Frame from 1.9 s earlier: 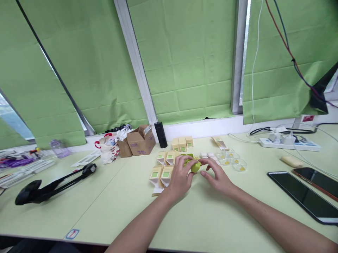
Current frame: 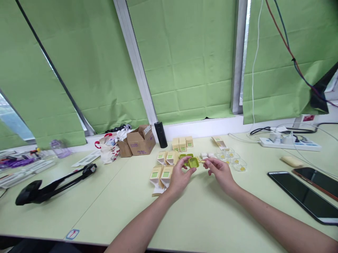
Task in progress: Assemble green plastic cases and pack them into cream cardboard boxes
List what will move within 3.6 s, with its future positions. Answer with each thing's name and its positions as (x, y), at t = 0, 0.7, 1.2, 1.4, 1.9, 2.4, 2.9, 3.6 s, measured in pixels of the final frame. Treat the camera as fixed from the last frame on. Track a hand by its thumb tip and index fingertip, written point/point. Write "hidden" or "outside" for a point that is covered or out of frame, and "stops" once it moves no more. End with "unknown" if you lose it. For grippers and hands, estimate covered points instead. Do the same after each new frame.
green plastic case: (193, 163) (196, 164) (197, 166) stops
left hand: (194, 168)/(191, 157) (197, 168)/(193, 159) (199, 172)/(197, 160) (200, 173)/(198, 162) (201, 174)/(200, 163) (201, 175)/(199, 163) (203, 176)/(200, 164) (200, 173)/(198, 160)
right hand: (206, 161)/(203, 163) (204, 163)/(204, 161) (204, 167)/(201, 165) (205, 167)/(200, 167) (205, 168)/(201, 168) (204, 168)/(200, 170) (203, 169)/(200, 172) (205, 173)/(198, 162)

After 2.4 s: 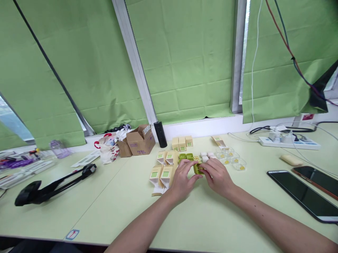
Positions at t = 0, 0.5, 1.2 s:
right hand: (204, 168)/(199, 169) (203, 168)/(200, 171) (205, 172)/(198, 161)

